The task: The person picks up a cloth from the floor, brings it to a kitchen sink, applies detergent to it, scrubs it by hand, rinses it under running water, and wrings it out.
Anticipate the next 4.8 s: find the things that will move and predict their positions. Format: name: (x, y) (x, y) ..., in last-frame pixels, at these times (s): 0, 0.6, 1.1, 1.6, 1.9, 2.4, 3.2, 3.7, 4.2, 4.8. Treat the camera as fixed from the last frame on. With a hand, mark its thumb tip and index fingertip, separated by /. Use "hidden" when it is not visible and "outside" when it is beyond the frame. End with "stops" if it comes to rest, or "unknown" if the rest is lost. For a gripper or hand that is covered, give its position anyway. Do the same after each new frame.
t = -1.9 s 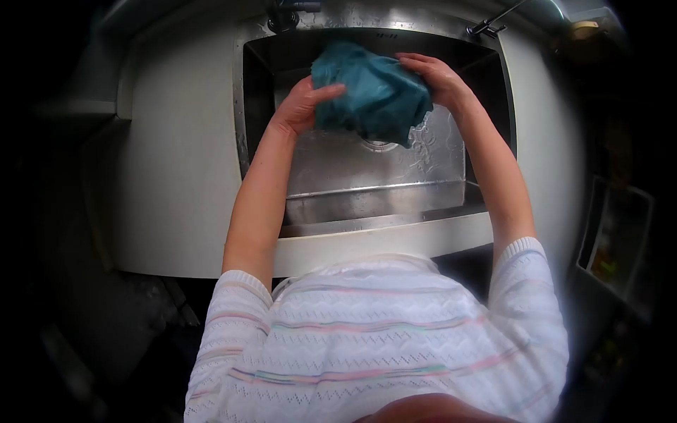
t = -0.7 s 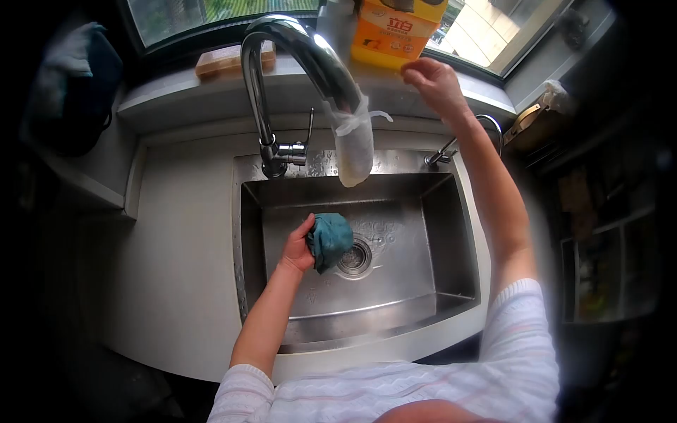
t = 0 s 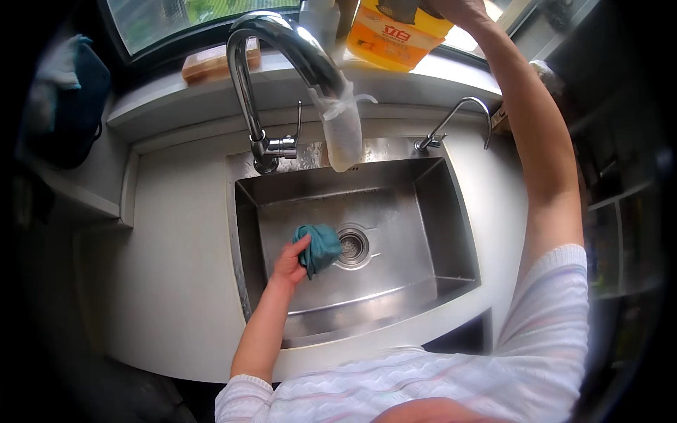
teal cloth: (318, 249) (356, 256) (405, 230) (380, 238) (383, 239) (408, 206) (390, 240) (373, 255) stops
yellow detergent pump bottle: (400, 27) (490, 227) (497, 207) (419, 215) (425, 221) stops
gray mesh scouring cloth: (400, 8) (505, 210) (519, 202) (435, 210) (436, 222) stops
left hand: (308, 237)/(316, 230) (350, 252)/(355, 239) (389, 220)/(400, 214) (363, 230)/(373, 223) (361, 221)/(378, 216) (390, 196)/(405, 188) (367, 232)/(385, 221) (344, 250)/(359, 241) (355, 244)/(370, 235) (350, 250)/(364, 244)
right hand: (431, 1)/outside (520, 201)/(517, 188) (529, 195)/(528, 182) (445, 208)/(445, 197) (448, 220)/(448, 207) (410, 171)/(406, 171) (442, 191)/(429, 182) (385, 233)/(384, 234) (365, 244)/(363, 237) (374, 225)/(372, 224)

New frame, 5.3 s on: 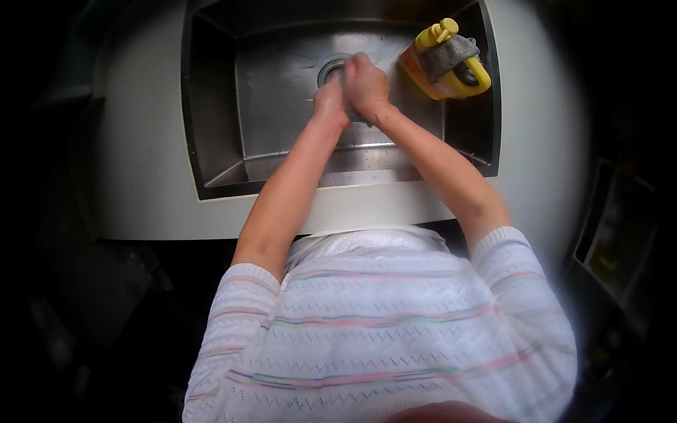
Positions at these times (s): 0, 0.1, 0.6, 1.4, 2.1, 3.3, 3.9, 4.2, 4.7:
teal cloth: (352, 108) (350, 103) (337, 76) (325, 66) (330, 64) (363, 75) (351, 101) (358, 93) (390, 58)
left hand: (334, 73)/(347, 77) (331, 75)/(345, 77) (299, 70)/(297, 67) (312, 35)/(353, 31) (311, 32)/(356, 26) (401, 80)/(397, 57) (332, 70)/(367, 72) (330, 61)/(370, 65) (349, 19)/(401, 28)
right hand: (348, 63)/(352, 64) (328, 79)/(331, 76) (365, 69)/(361, 62) (344, 90)/(344, 102) (343, 105)/(350, 113) (401, 75)/(411, 59) (390, 71)/(398, 66) (392, 65)/(394, 78) outside

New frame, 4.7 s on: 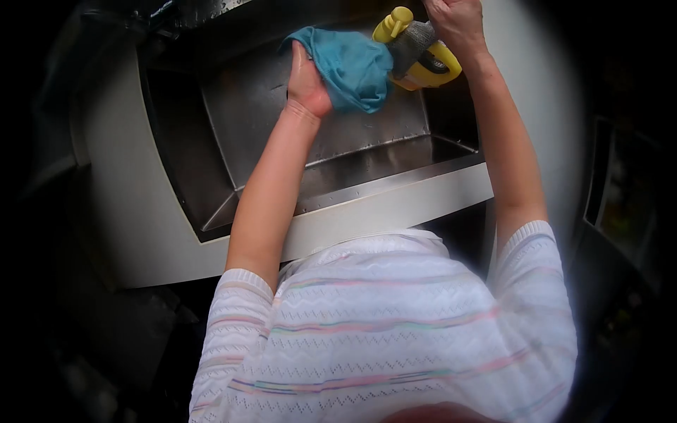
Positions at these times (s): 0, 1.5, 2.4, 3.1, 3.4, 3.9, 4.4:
teal cloth: (348, 67) (304, 102) hidden (291, 107) stops
yellow detergent pump bottle: (417, 54) (411, 52) (426, 44) (417, 46) (469, 26) outside outside
gray mesh scouring cloth: (410, 45) (410, 45) (416, 90) (431, 37) outside hidden hidden
left hand: (295, 37)/(352, 32) (260, 76)/(301, 69) unknown
right hand: outside (417, 46)/(423, 28) (445, 73)/(447, 76) (439, 46)/(447, 26) (512, 0)/outside unknown

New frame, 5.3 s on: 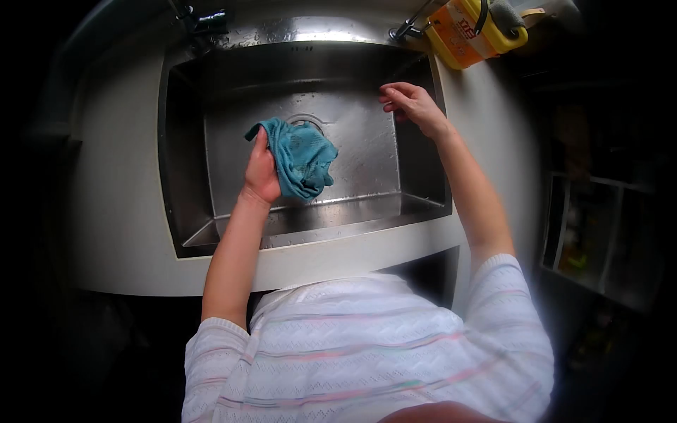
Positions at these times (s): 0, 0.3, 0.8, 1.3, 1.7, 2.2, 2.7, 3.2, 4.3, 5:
teal cloth: (299, 159) (305, 156) (313, 144) (293, 152) (285, 146) (277, 163) (273, 178) (295, 128) hidden (284, 139)
left hand: (263, 124)/(306, 124) (263, 124)/(299, 121) (267, 129)/(285, 119) (289, 136)/(295, 132) (269, 134)/(274, 131) (254, 135)/(265, 131) (263, 133)/(274, 133) (267, 140)/(268, 139) (253, 131)/(264, 131) (256, 126)/(259, 126)
right hand: (387, 90)/(382, 90) (289, 118)/(286, 125) (252, 142)/(263, 139) (282, 100)/(293, 104) (290, 128)/(291, 126) (252, 118)/(261, 122) (239, 141)/(248, 144) (306, 81)/(305, 96) (249, 130)/(259, 133) (290, 130)/(296, 131)

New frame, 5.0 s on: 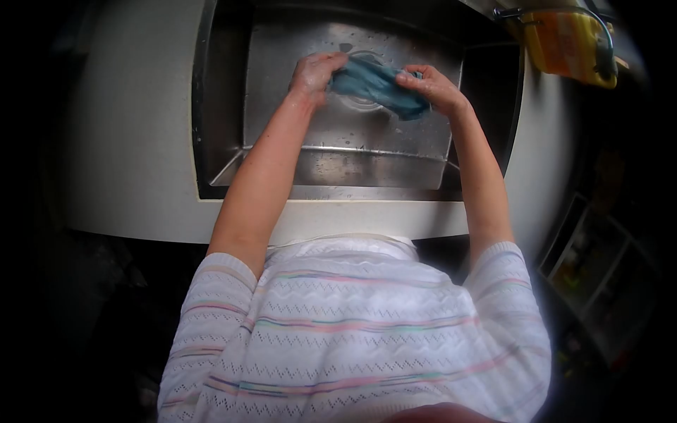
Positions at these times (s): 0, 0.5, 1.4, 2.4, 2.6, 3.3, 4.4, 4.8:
teal cloth: (379, 87) (389, 101) (382, 78) (364, 92) (370, 97) (349, 78) (383, 78) (395, 78)
left hand: (347, 58)/(348, 59) (324, 66)/(340, 66) (363, 71)/(369, 70) (353, 57)/(370, 65) (362, 61)/(370, 71) (331, 39)/(346, 47) (343, 60)/(357, 69) (378, 95)/(371, 91)
right hand: (397, 81)/(394, 82) (339, 55)/(347, 61) (402, 65)/(404, 66) (372, 55)/(368, 60) (382, 78)/(379, 84) (359, 47)/(357, 45) (324, 76)/(330, 77) (423, 37)/(416, 49)

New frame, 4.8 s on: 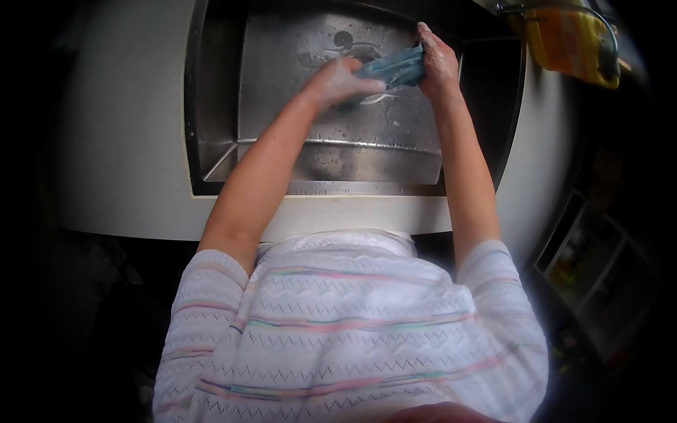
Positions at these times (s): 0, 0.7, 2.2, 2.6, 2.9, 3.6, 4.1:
teal cloth: (392, 69) (348, 79) (371, 80) (338, 64) (335, 92) (371, 95) (402, 80)
left hand: (376, 86)/(368, 82) (330, 37)/(336, 40) (351, 48)/(354, 47) (319, 50)/(337, 55) (335, 55)/(351, 53) (367, 60)/(376, 66) (360, 96)/(360, 83)
right hand: (422, 27)/(415, 39) (354, 55)/(348, 46) (388, 101)/(391, 100) (319, 78)/(321, 68) (331, 57)/(340, 63) (373, 58)/(368, 64) (449, 66)/(453, 71)

